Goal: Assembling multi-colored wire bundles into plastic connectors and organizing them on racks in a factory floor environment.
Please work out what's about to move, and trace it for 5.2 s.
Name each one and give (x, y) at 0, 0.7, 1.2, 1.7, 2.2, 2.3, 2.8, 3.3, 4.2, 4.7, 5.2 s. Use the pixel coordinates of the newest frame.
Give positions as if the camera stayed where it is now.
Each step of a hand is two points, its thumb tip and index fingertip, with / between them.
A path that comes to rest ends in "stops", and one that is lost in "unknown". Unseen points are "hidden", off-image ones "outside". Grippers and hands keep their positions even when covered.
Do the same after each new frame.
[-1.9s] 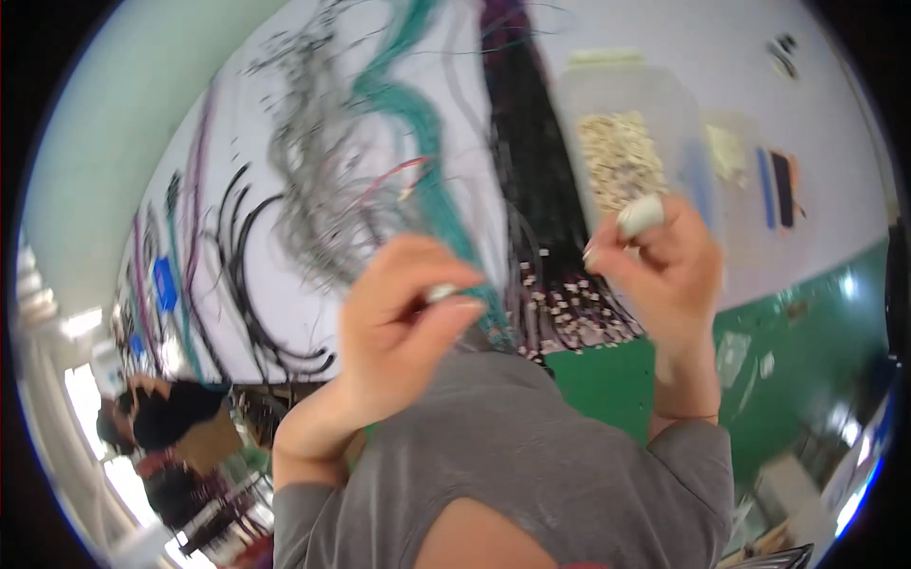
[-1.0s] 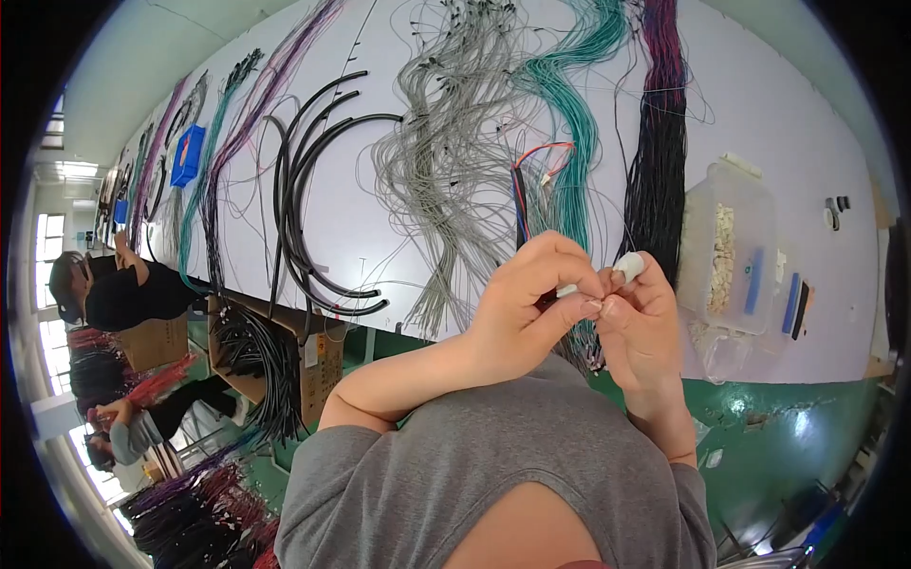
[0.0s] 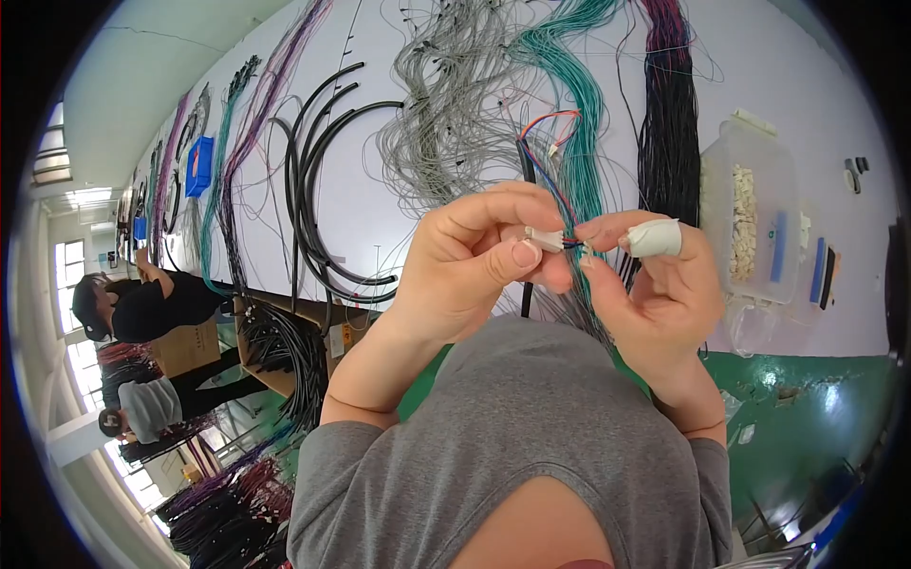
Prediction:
black-sleeved harness with red and blue wires: (528, 171) (497, 182) (486, 186) (468, 194) (473, 197) (473, 195) (475, 198) (490, 191) (536, 365) (498, 496) outside
small white plastic connector: (587, 252) (561, 239) (567, 240) (572, 234) (582, 255) (583, 257) (581, 259) (588, 252) (430, 435) hidden hidden
left hand: (533, 249)/(554, 222) (537, 215)/(542, 223) (545, 216)/(553, 231) (548, 209)/(556, 226) (559, 225)/(566, 241) (567, 231)/(566, 243) (553, 228)/(561, 250) (559, 226)/(566, 245) (545, 385)/(550, 381) (552, 535)/(550, 531) outside
right hand: (589, 267)/(625, 240) (581, 253)/(592, 242) (589, 264)/(589, 246) (576, 244)/(595, 240) (592, 253)/(615, 206) (596, 251)/(620, 211) (604, 249)/(626, 231) (577, 249)/(596, 212) (528, 336)/(534, 336) unknown

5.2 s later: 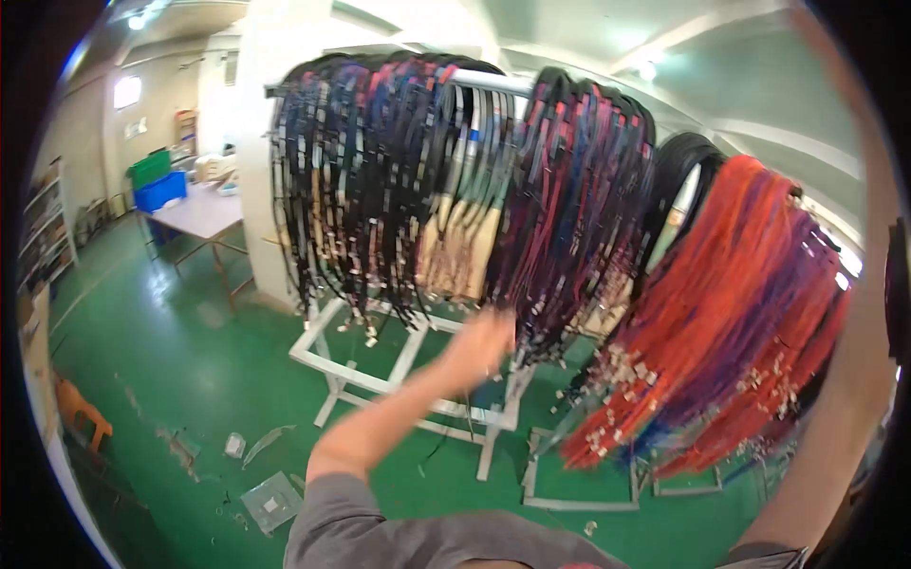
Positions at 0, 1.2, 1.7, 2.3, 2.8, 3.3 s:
black-sleeved harness with red and blue wires: (524, 213) (519, 260) hidden hidden hidden hidden
orange, red and blue wire bundle: hidden hidden hidden (637, 470) (652, 512) (584, 486)
left hand: (509, 353)/(504, 347) (504, 316)/(505, 317) (476, 469)/(477, 468) (567, 533)/(586, 499) outside outside

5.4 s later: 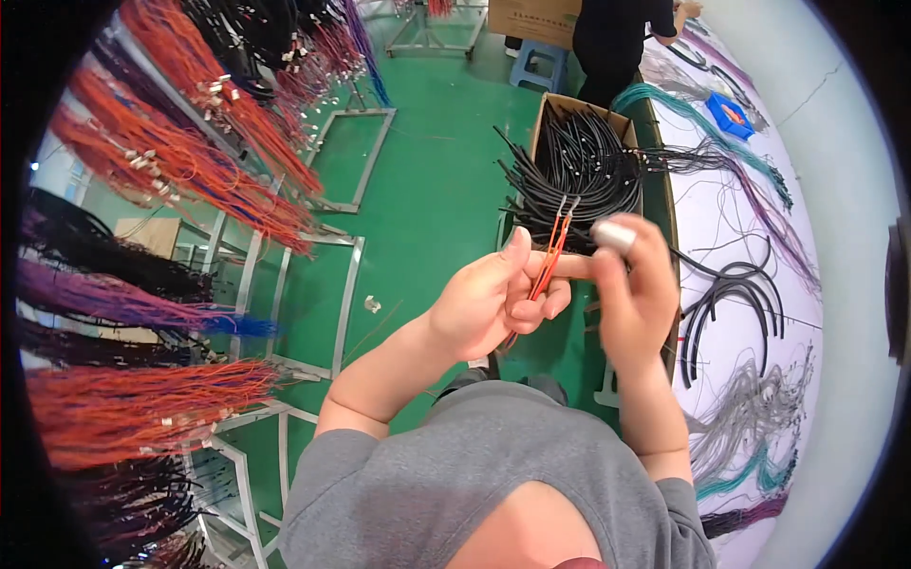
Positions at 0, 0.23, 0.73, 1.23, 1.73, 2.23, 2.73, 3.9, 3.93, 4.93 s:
orange, red and blue wire bundle: (548, 267) (541, 221) (554, 133) (573, 139) (569, 135) (555, 150) (551, 192) (587, 192) (591, 190) (582, 203)
left hand: (522, 242)/(588, 292) (515, 177)/(567, 221) (567, 139)/(570, 146) (583, 143)/(604, 165) (574, 151)/(587, 175) (564, 156)/(577, 179) (550, 186)/(561, 192) (587, 195)/(586, 193) (591, 194)/(590, 191) (581, 206)/(581, 197)
right hand: (602, 246)/(598, 211) (558, 219)/(545, 207) (586, 147)/(583, 141) (580, 136)/(572, 136) (582, 100)/(573, 108) (561, 137)/(534, 120) (553, 172)/(531, 155) (638, 199)/(629, 188) (640, 197)/(631, 185) (628, 191)/(620, 181)

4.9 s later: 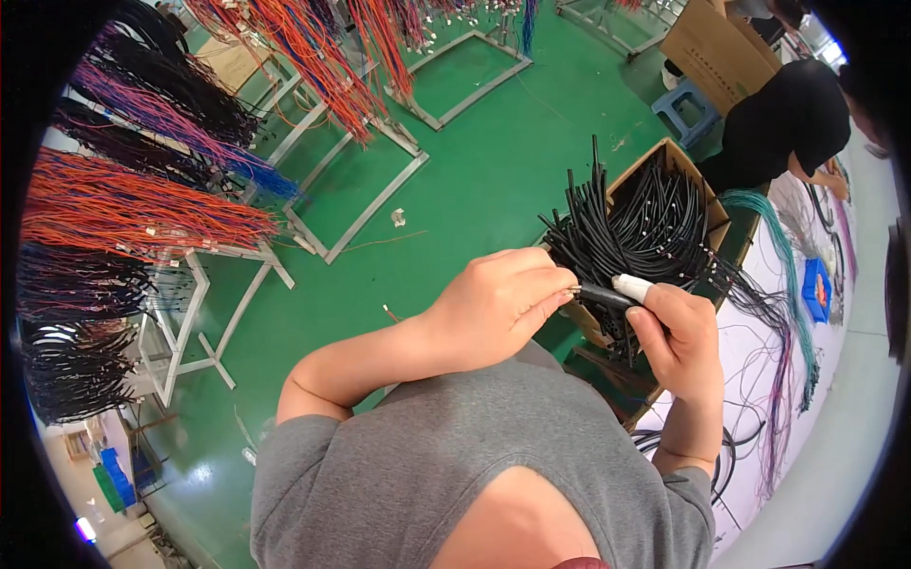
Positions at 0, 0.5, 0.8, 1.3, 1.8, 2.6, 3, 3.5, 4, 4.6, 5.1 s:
orange, red and blue wire bundle: (569, 290) (562, 304) (558, 308) hidden hidden hidden (580, 269) (649, 247) (635, 276) (333, 348) (203, 372)
black sleeve tube: (609, 297) (597, 304) (590, 309) (577, 305) (566, 315) (648, 281) (710, 268) (752, 248) (742, 234) (387, 354) (185, 401)
left hand: (565, 292)/(574, 283) (558, 309)/(558, 308) (555, 305)/(555, 303) (560, 296)/(576, 317) (557, 251)/(591, 288) (537, 218)/(556, 267) (567, 296)/(562, 311) (622, 261)/(622, 261) (624, 284)/(623, 288) (316, 355)/(333, 361) (200, 381)/(212, 381)
right hand: (636, 313)/(636, 295) (627, 313)/(619, 291) (618, 320)/(619, 303) (611, 315)/(603, 297) (599, 319)/(589, 301) (557, 275)/(552, 283) (651, 237)/(625, 242) (720, 239)/(697, 236) (727, 234)/(697, 247) (369, 345)/(363, 344) (179, 379)/(191, 377)

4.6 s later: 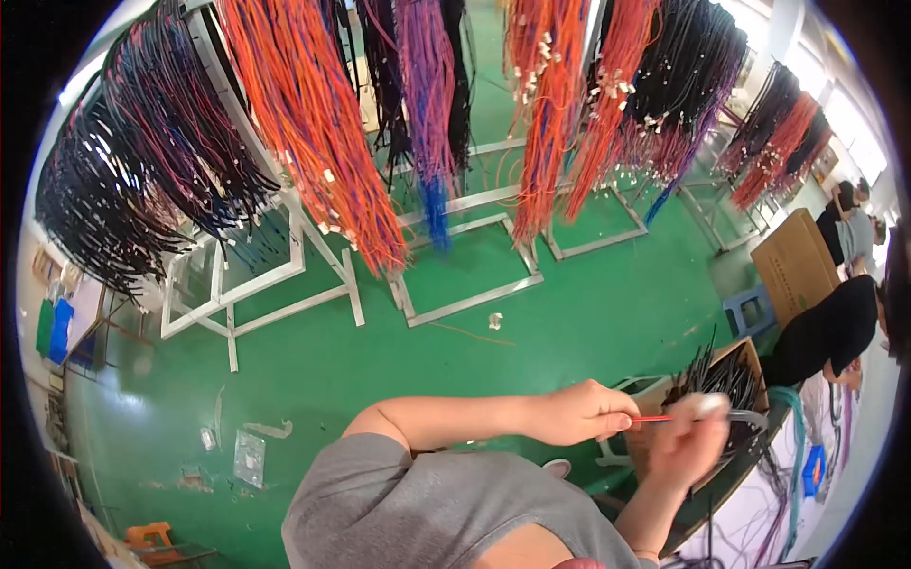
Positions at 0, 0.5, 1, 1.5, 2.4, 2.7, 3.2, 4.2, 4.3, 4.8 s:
orange, red and blue wire bundle: (648, 420) (461, 394) (449, 423) (482, 440) (484, 453) (472, 467) (317, 414) (484, 323) (442, 273) (358, 187)
black sleeve tube: (746, 417) (572, 428) (580, 470) (585, 502) (580, 514) (556, 497) (422, 395) (381, 394) (383, 390) (397, 353)
left hand: (625, 423)/(623, 432) (452, 402)/(463, 409) (425, 428)/(431, 435) (438, 447)/(441, 455) (446, 454)/(457, 458) (458, 476)/(464, 478) (229, 332)/(234, 340) (380, 406)/(381, 402) (401, 409)/(410, 394) (367, 167)/(385, 192)
right hand: (724, 415)/(702, 417) (540, 397)/(510, 399) (467, 439)/(445, 420) (500, 458)/(472, 444) (542, 484)/(515, 462) (488, 467)/(475, 440) (670, 417)/(662, 421) unknown

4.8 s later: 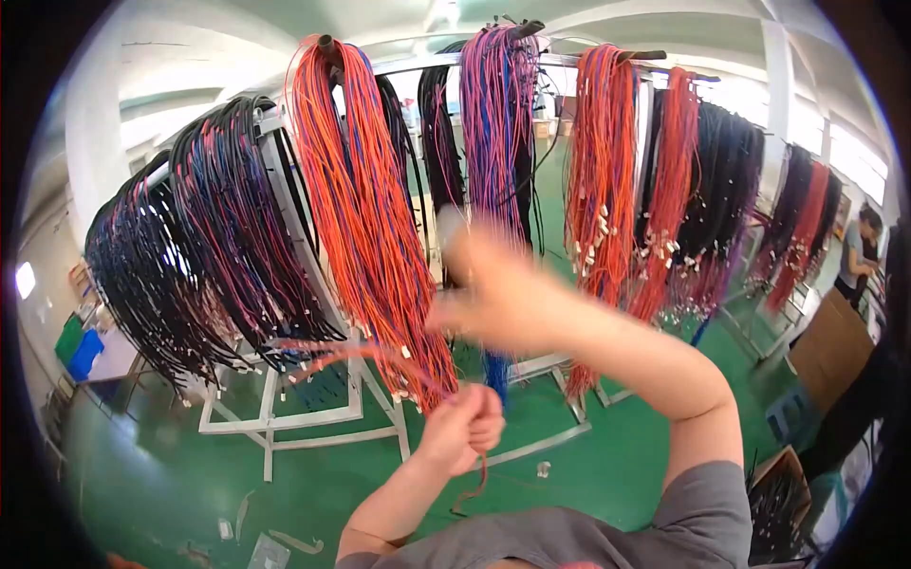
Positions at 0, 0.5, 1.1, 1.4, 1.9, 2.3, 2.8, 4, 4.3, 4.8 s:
orange, red and blue wire bundle: (463, 405) (457, 323) (486, 199) (480, 178) (468, 169) (452, 184) (468, 179) (462, 479) (515, 520) (489, 464)
black sleeve tube: (470, 520) (553, 459) (528, 436) (519, 398) (529, 383) (538, 370) (527, 411) (426, 534) (431, 545) (440, 563)
pink and blue wire bundle with black sleeve: (541, 159) (565, 141) (569, 118) (556, 147) (531, 168) (558, 159) (579, 140) (471, 554) outside (508, 514)
left hand: (471, 388)/(487, 411) (410, 254)/(443, 277) (491, 78)/(499, 90) (499, 48)/(487, 48) (480, 45)/(480, 50) (432, 39)/(451, 56) (448, 34)/(483, 48) (457, 412)/(477, 420) (514, 472)/(537, 484) (487, 361)/(503, 369)
right hand: (461, 277)/(477, 236) (584, 0)/(578, 9) (538, 43)/(541, 43) (544, 46)/(540, 53) (514, 138)/(525, 138) (564, 69)/(562, 75) outside outside outside outside

